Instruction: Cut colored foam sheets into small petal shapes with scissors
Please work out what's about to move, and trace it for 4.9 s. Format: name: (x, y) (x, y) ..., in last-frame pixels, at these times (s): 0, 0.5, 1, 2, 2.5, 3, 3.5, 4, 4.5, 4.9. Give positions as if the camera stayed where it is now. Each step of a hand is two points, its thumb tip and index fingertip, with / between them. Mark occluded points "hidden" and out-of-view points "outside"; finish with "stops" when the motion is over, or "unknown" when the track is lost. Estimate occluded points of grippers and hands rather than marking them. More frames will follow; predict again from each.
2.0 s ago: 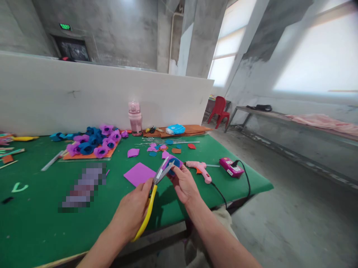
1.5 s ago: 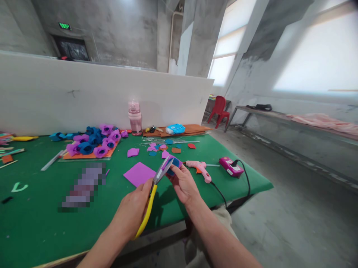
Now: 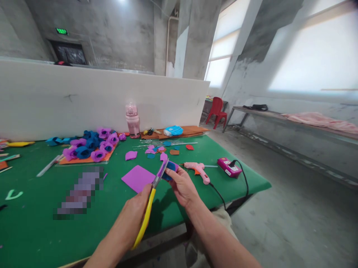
yellow-handled scissors: (153, 192) (153, 191) (144, 192) (123, 194) (122, 196) (131, 224) (136, 216) (137, 215) (136, 216) (135, 219)
blue foam petal template: (171, 168) (169, 170) (169, 171) (139, 202) (140, 202) (153, 188) (153, 191) stops
purple foam petal piece: (165, 167) (165, 168) (167, 167) (141, 193) (142, 193) (156, 178) stops
right hand: (165, 169)/(164, 164) (163, 171)/(163, 166) (164, 171)/(164, 167) (136, 204)/(135, 198) (136, 198)/(138, 198) (150, 181)/(150, 180) (149, 184)/(149, 182) stops

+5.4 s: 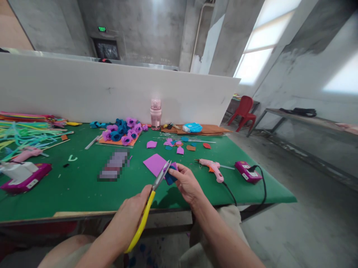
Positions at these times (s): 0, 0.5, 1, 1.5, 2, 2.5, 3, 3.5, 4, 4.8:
yellow-handled scissors: (151, 195) (142, 177) (147, 191) (148, 193) (148, 194) (147, 195) (156, 189) (151, 178) (145, 171) (166, 184)
blue foam petal template: (171, 176) (162, 187) (169, 179) (170, 179) (170, 180) (170, 180) (165, 186) (163, 185) (167, 170) (187, 160)
purple foam petal piece: (173, 167) (165, 180) (172, 171) (173, 171) (174, 172) (173, 172) (169, 177) (163, 182) (159, 165) (182, 153)
left hand: (144, 210)/(155, 195) (150, 185)/(149, 170) (143, 198)/(151, 180) (139, 206)/(150, 185) (139, 209)/(151, 186) (139, 208)/(150, 194) (150, 195)/(159, 176) (154, 188)/(155, 172) (160, 172)/(152, 161) (160, 192)/(163, 176)
right hand: (168, 169)/(168, 169) (158, 185)/(160, 187) (166, 174)/(171, 177) (167, 174)/(171, 177) (167, 174)/(172, 177) (167, 174)/(169, 175) (153, 197)/(157, 198) (157, 188)/(158, 188) (161, 172)/(160, 167) (181, 159)/(182, 159)

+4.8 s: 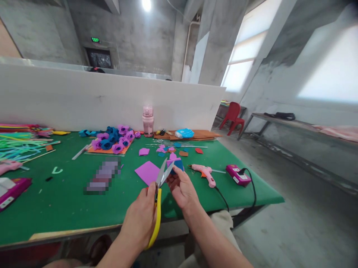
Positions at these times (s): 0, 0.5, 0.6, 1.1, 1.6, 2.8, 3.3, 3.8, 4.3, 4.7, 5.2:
yellow-handled scissors: (158, 194) (162, 191) (162, 191) (162, 191) (162, 192) (161, 193) (157, 195) (152, 198) (146, 201) stops
blue foam petal template: (178, 167) (178, 166) (178, 166) (178, 166) (177, 166) (177, 166) (176, 168) (171, 173) (169, 177) stops
purple foam petal piece: (173, 160) (173, 160) (173, 160) (173, 160) (172, 160) (173, 160) (173, 160) (168, 166) (165, 171) stops
right hand: (172, 166)/(174, 166) (172, 167)/(173, 165) (171, 167)/(173, 165) (172, 167)/(173, 166) (171, 167)/(172, 167) (171, 167)/(172, 166) (170, 169)/(171, 167) (167, 174)/(168, 171) (163, 179)/(162, 174) stops

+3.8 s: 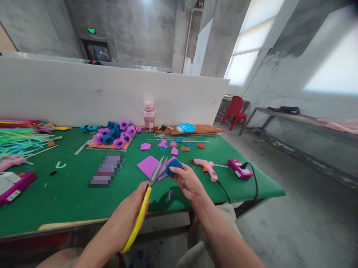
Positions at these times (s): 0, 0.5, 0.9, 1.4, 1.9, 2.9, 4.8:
yellow-handled scissors: (154, 191) (149, 194) (151, 194) (150, 195) (150, 197) (133, 189) hidden
blue foam petal template: (174, 167) (172, 171) (172, 172) (172, 171) (172, 172) (163, 182) (160, 187)
purple foam petal piece: (171, 160) (168, 165) (168, 166) (168, 166) (168, 166) hidden (164, 175)
right hand: (170, 168)/(170, 165) (166, 173)/(165, 168) (165, 174)/(165, 169) (166, 175)/(165, 170) (166, 176)/(165, 170) (158, 185)/(158, 182) (159, 178)/(159, 179)

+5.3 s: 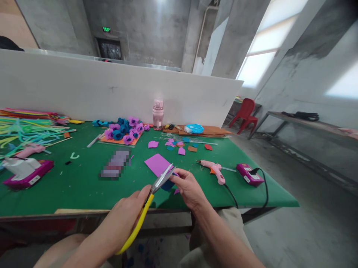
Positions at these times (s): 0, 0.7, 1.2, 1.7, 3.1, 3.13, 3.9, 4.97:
yellow-handled scissors: (150, 198) (150, 199) (136, 185) (148, 185) (141, 199) stops
blue foam petal template: (168, 184) (168, 184) (163, 190) (164, 188) (172, 177) (172, 176) (171, 179) (168, 184)
left hand: (139, 214)/(152, 189) (140, 215)/(154, 195) (150, 190)/(148, 176) (161, 192)/(156, 176) (140, 207)/(147, 195) (140, 207)/(147, 195) (135, 215)/(149, 195) (134, 217)/(148, 203)
right hand: (167, 176)/(168, 176) (167, 176)/(168, 176) (159, 186)/(163, 186) (164, 173)/(160, 180) (169, 174)/(171, 175) (168, 175)/(171, 176) (167, 177)/(172, 178) (164, 180)/(169, 182)

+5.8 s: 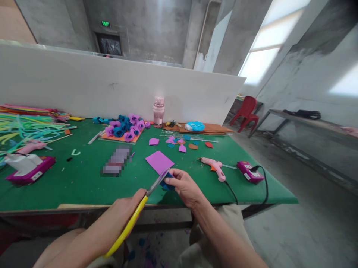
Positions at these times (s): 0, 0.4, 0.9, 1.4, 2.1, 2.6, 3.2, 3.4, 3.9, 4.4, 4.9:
yellow-handled scissors: (143, 200) (134, 184) (144, 173) (144, 176) (145, 187) (137, 185) (136, 217) (135, 215) (127, 219) (126, 210) (127, 204)
blue foam petal template: (167, 182) (167, 177) (162, 178) (166, 177) (179, 167) (185, 166) stops
small purple foam scrap: (178, 188) (178, 188) (178, 188) (178, 188) (178, 188) (180, 204) (184, 230) (188, 232) hidden hidden hidden
left hand: (139, 214)/(145, 206) (145, 188)/(144, 178) (160, 176)/(153, 164) (161, 176)/(152, 166) (139, 190)/(141, 180) (132, 191)/(132, 184) (131, 226)/(138, 213) (130, 226)/(137, 211) (125, 230)/(131, 212) (123, 219)/(128, 203) (119, 216)/(125, 203)
right hand: (164, 180)/(169, 180) (164, 175)/(167, 175) (172, 163)/(164, 173) (164, 172)/(164, 173) (181, 167)/(174, 163) (179, 184)/(180, 181) (178, 227)/(179, 225) (184, 227)/(182, 232) (178, 222)/(175, 209) unknown

